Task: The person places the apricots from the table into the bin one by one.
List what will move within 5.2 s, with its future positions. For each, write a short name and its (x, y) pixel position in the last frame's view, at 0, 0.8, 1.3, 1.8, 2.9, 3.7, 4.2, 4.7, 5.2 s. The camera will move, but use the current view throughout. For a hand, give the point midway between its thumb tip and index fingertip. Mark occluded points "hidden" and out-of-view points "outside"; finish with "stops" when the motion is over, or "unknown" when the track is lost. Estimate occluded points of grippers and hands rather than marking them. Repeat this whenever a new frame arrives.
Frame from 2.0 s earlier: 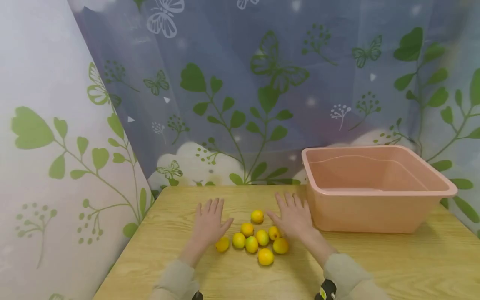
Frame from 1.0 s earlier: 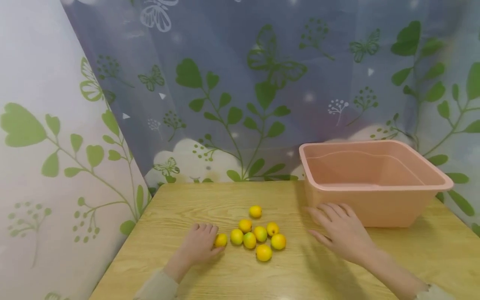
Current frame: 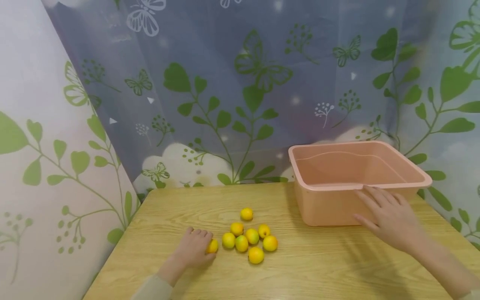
yellow apricot: (212, 246) (218, 228) (232, 220) (249, 210) (279, 191) (308, 174) (320, 170) hidden hidden
left hand: (215, 240) (221, 226) (234, 219) (250, 209) (278, 190) (304, 176) (316, 171) (318, 167) (307, 174)

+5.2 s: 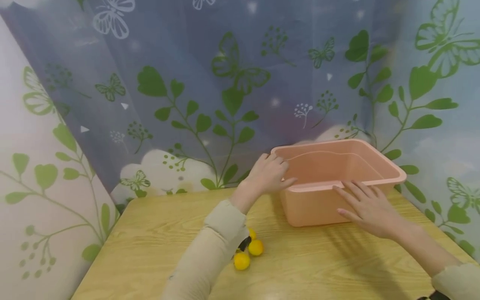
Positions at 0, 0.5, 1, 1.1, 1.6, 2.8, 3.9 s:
yellow apricot: (256, 247) (256, 247) (256, 247) (256, 247) (256, 247) (261, 251) (273, 214)
left hand: (288, 175) (270, 193) (261, 220) (261, 225) (256, 242) (258, 246) (267, 213)

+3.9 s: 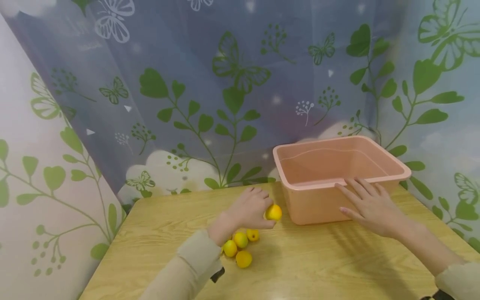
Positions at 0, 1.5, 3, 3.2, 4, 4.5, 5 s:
yellow apricot: (275, 212) (295, 182) hidden hidden hidden hidden (341, 178)
left hand: (269, 212) (290, 183) (301, 165) (293, 168) (261, 200) (257, 218) (254, 227)

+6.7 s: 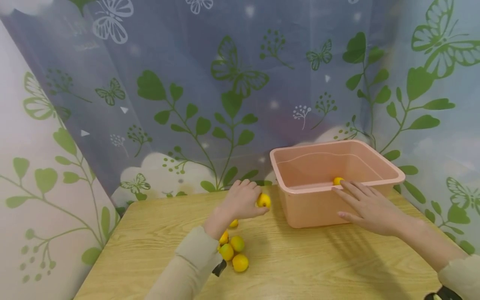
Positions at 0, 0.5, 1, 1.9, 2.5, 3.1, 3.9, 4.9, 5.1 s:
yellow apricot with a dark spot: (264, 202) (274, 187) (286, 176) (305, 175) hidden hidden hidden hidden hidden
left hand: (263, 200) (271, 187) (283, 178) (300, 176) (298, 178) (281, 198) (253, 235) (240, 255) (241, 257)

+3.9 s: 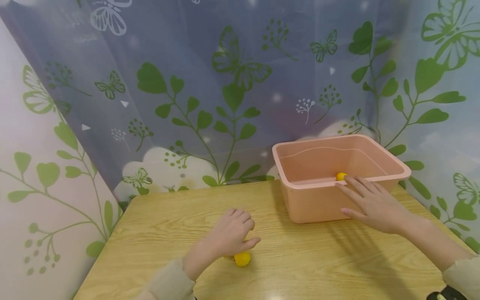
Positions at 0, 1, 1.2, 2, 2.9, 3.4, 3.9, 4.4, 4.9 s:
yellow apricot: (242, 257) (242, 257) (243, 258) (246, 258) (253, 243) (253, 231) (251, 221) (256, 211) (262, 197)
left hand: (255, 230) (242, 250) (243, 252) (247, 252) (252, 239) (252, 229) (250, 219) (254, 210) (259, 197)

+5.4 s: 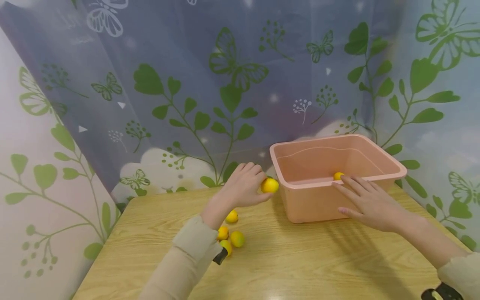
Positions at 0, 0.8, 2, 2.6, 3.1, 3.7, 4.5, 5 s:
yellow apricot: (270, 186) (288, 173) hidden hidden hidden hidden hidden hidden
left hand: (267, 186) (284, 174) (291, 167) (266, 181) (250, 193) (236, 202) (232, 209) (234, 212)

